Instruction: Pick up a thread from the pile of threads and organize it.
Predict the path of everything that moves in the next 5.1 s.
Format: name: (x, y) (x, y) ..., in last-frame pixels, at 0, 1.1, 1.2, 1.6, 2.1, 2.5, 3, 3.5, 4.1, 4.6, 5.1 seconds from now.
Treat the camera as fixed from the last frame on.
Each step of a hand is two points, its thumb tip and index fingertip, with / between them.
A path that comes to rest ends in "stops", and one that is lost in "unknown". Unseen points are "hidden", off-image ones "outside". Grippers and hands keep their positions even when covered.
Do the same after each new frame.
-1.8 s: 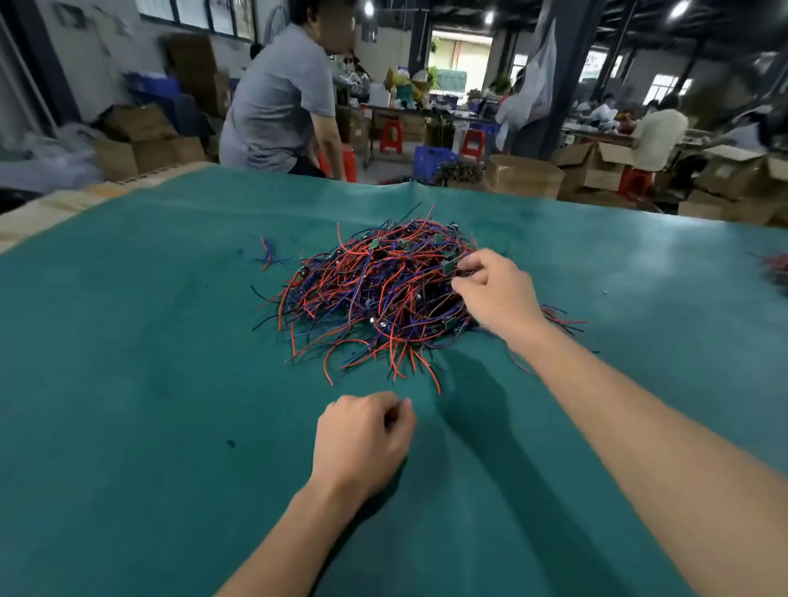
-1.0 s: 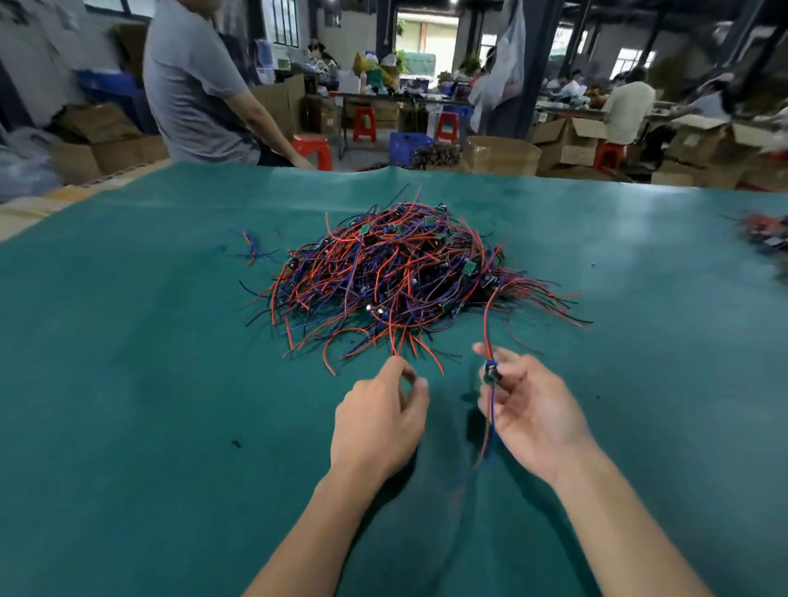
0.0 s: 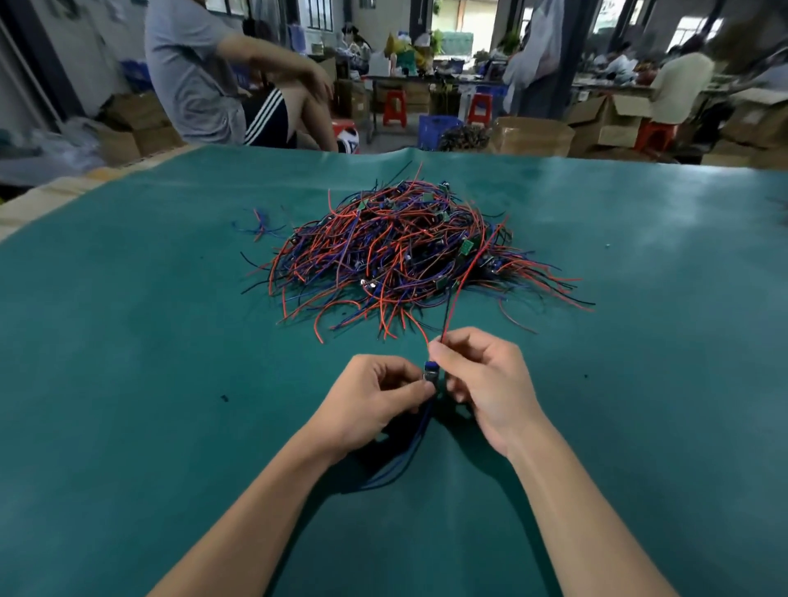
small circuit board with colored wires: (431, 372) (450, 335) (481, 321) (394, 239) (193, 381) stops
small circuit board with colored wires: (467, 247) (467, 247) (467, 247) (467, 247) (467, 247) (462, 245) (506, 243) (436, 349) (424, 350) (434, 367) (418, 347)
left hand: (432, 383)/(426, 395) (431, 370)/(431, 382) (439, 381)/(440, 391) (434, 395)/(432, 400) (387, 357)/(398, 357) (398, 355)/(405, 352) (390, 358)/(401, 355) (433, 359)/(432, 354) (433, 369)/(427, 368) (432, 381)/(426, 397) (413, 362)/(416, 373)
right hand: (430, 346)/(435, 352) (453, 318)/(446, 332) (492, 304)/(481, 322) (391, 212)/(383, 239) (336, 271)/(324, 275) (457, 262)/(456, 234) (513, 238)/(520, 223) (438, 342)/(432, 320) (430, 334)/(428, 328) (459, 332)/(460, 334) (603, 322)/(597, 322)

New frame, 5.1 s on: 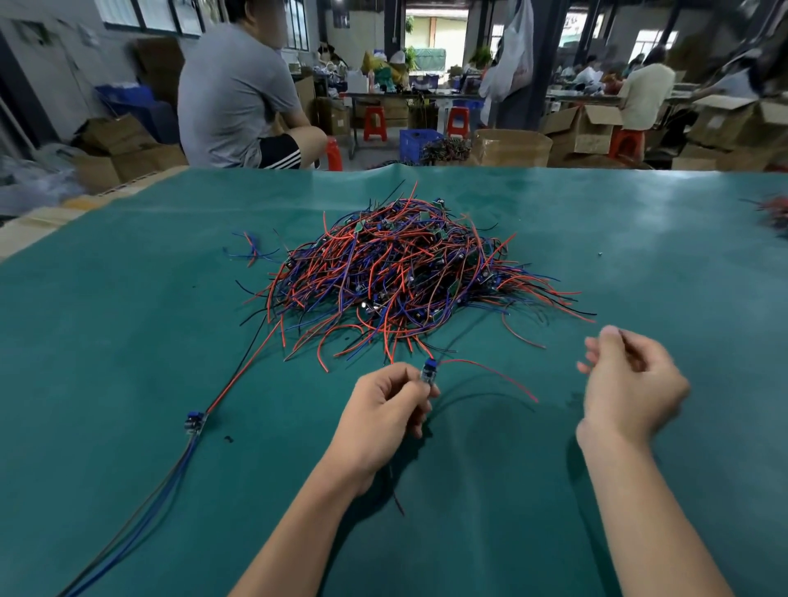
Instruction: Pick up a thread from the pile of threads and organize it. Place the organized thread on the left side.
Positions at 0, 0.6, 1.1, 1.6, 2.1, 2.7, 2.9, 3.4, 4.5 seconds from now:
small circuit board with colored wires: (428, 372) (461, 356) (479, 245) (125, 449) stops
small circuit board with colored wires: hidden hidden hidden hidden (428, 285) (439, 351) (431, 353) (479, 360) (443, 376)
left hand: (425, 388)/(431, 401) (447, 392)/(459, 413) (441, 414)/(454, 424) (418, 406)/(435, 400) (419, 401)/(437, 396) (411, 357)/(436, 373) (415, 372)/(429, 376) (446, 396)/(455, 399) (452, 394)/(449, 406)
right hand: (612, 335)/(606, 335) (461, 344)/(461, 349) (473, 224)/(476, 239) (318, 297)/(318, 281) (442, 287)/(425, 284) (422, 421)/(420, 404) (433, 408)/(415, 405) (476, 351)/(469, 342) (438, 359)/(440, 374)

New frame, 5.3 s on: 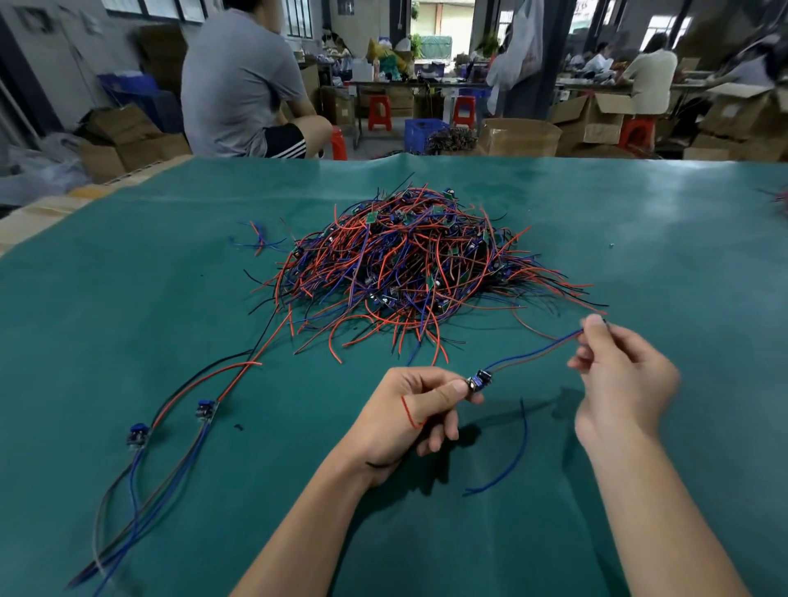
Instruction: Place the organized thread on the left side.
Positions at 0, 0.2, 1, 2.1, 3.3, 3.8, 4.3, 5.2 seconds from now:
small circuit board with colored wires: (479, 380) (460, 366) (579, 214) (182, 419) stops
small circuit board with colored wires: hidden hidden hidden (440, 276) (466, 357) (452, 367) (462, 371) (435, 342)
left hand: (463, 383)/(478, 401) (449, 371)/(465, 386) (457, 393)/(474, 397) (435, 383)/(449, 378) (459, 397)/(456, 394) (462, 386)/(458, 400) (465, 389)/(461, 395) (431, 356)/(434, 364)
right hand: (591, 315)/(589, 326) (631, 326)/(634, 333) (567, 195)/(561, 205) (449, 277)/(437, 262) (459, 357)/(463, 366) (459, 359)/(442, 358) (465, 352)/(451, 358) (528, 325)/(527, 329)

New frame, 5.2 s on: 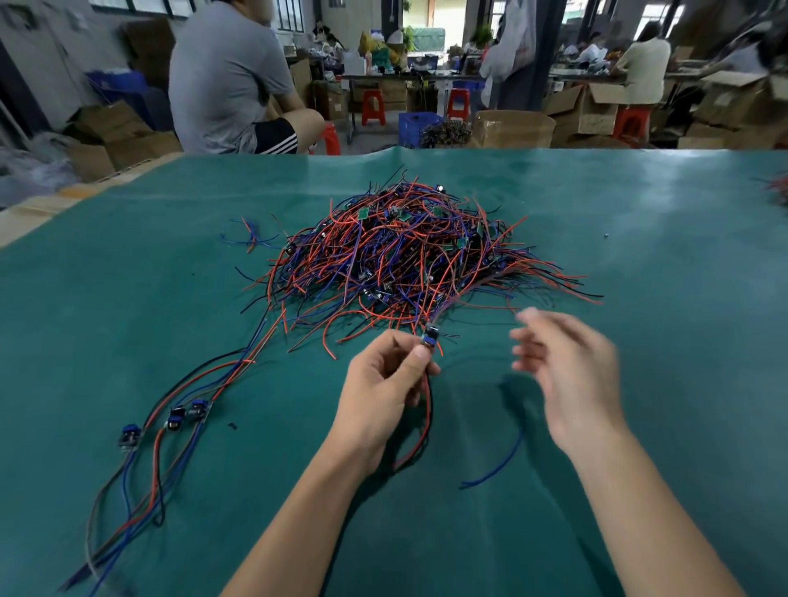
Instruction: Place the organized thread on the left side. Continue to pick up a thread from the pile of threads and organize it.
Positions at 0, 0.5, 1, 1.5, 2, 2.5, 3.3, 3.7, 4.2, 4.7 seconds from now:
small circuit board with colored wires: (430, 336) (501, 311) (313, 221) (206, 423) stops
small circuit board with colored wires: hidden hidden hidden (437, 262) (451, 286) (503, 261) (455, 379) (459, 370) (409, 360) (454, 366)
left hand: (425, 350)/(429, 357) (453, 376)/(464, 378) (445, 383)/(458, 380) (431, 371)/(443, 372) (424, 369)/(435, 358) (424, 364)/(433, 358) (465, 391)/(460, 414) (461, 386)/(469, 390) (410, 340)/(416, 348) (453, 374)/(457, 374)
right hand: (523, 317)/(522, 321) (506, 320)/(502, 310) (312, 221)/(311, 222) (424, 273)/(430, 248) (463, 287)/(450, 289) (509, 268)/(502, 259) (454, 345)/(444, 372) (469, 344)/(465, 361) (424, 426)/(407, 395) (460, 353)/(455, 353)

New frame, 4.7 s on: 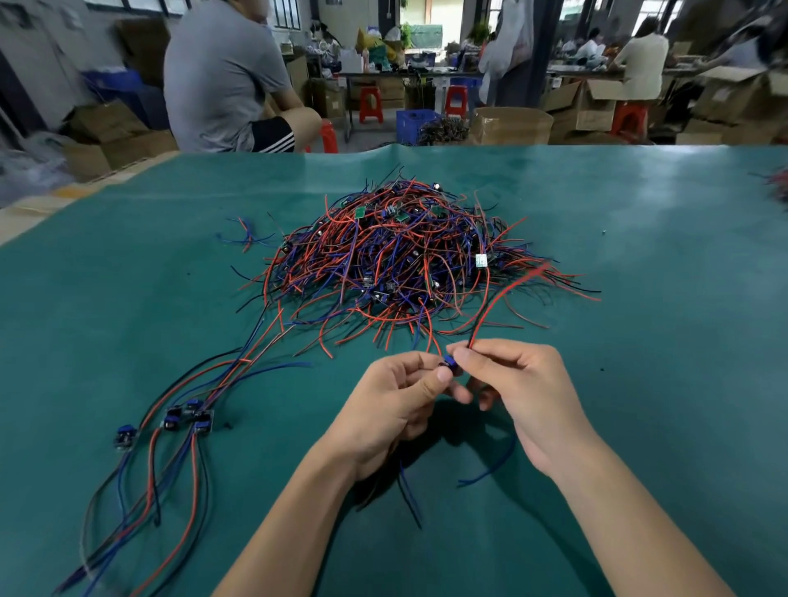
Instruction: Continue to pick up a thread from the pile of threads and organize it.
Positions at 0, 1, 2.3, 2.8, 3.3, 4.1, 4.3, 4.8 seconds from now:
small circuit board with colored wires: (451, 364) (457, 355) (173, 407) stops
small circuit board with colored wires: hidden hidden hidden (429, 263) (470, 274) (445, 344) (466, 352) (499, 336)
left hand: (449, 372)/(453, 373) (454, 371)/(455, 392) (438, 389)/(442, 372) (443, 379)/(452, 375) (434, 370)/(445, 362) (446, 377)/(441, 354) (461, 395)/(457, 374) (394, 325)/(443, 350)
right hand: (456, 352)/(450, 351) (466, 343)/(465, 348) (184, 331)/(214, 320) (419, 278)/(423, 264) (487, 279)/(463, 270) (460, 353)/(454, 375) (461, 349)/(463, 371) (505, 348)/(485, 317)

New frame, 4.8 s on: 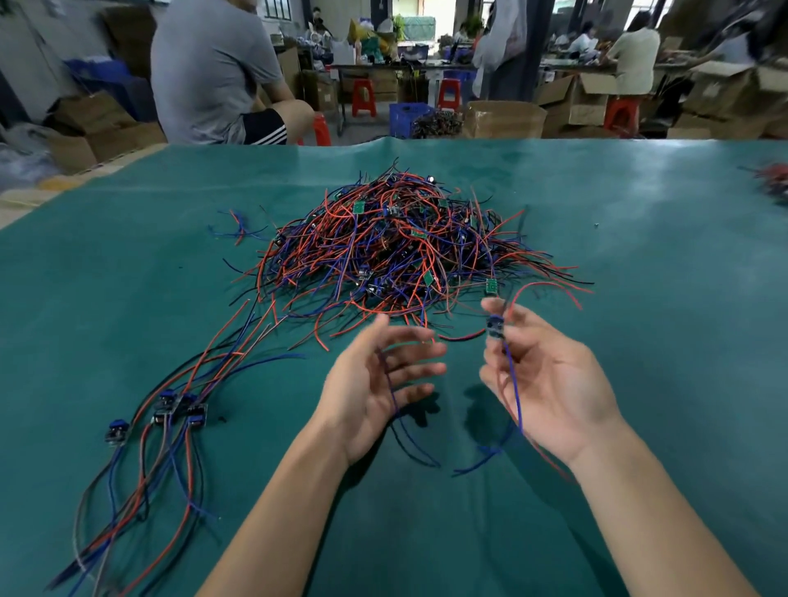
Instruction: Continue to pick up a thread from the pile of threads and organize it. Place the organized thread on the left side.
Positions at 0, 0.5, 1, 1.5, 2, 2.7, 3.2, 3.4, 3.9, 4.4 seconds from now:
small circuit board with colored wires: (495, 326) (448, 357) (460, 368) (434, 336) (450, 354) (477, 158) (137, 415) stops
small circuit board with colored wires: hidden hidden hidden hidden hidden hidden hidden (403, 230) (459, 215) (435, 330)
long loose blue wire: (398, 415) (439, 495) stops
left hand: (390, 316)/(439, 340) (454, 374)/(448, 384) (464, 385)/(460, 393) (443, 362)/(447, 365) (453, 373)/(455, 396) (457, 391)/(463, 404) (451, 381)/(458, 390) (449, 378)/(459, 390) (449, 374)/(459, 385) (432, 340)/(449, 355)
right hand: (501, 338)/(481, 307) (459, 343)/(450, 345) (540, 308)/(539, 317) (483, 328)/(477, 351) (440, 363)/(451, 363) (475, 144)/(476, 160) (297, 277)/(305, 273) (417, 249)/(409, 238) (462, 221)/(447, 205) (439, 342)/(438, 327)

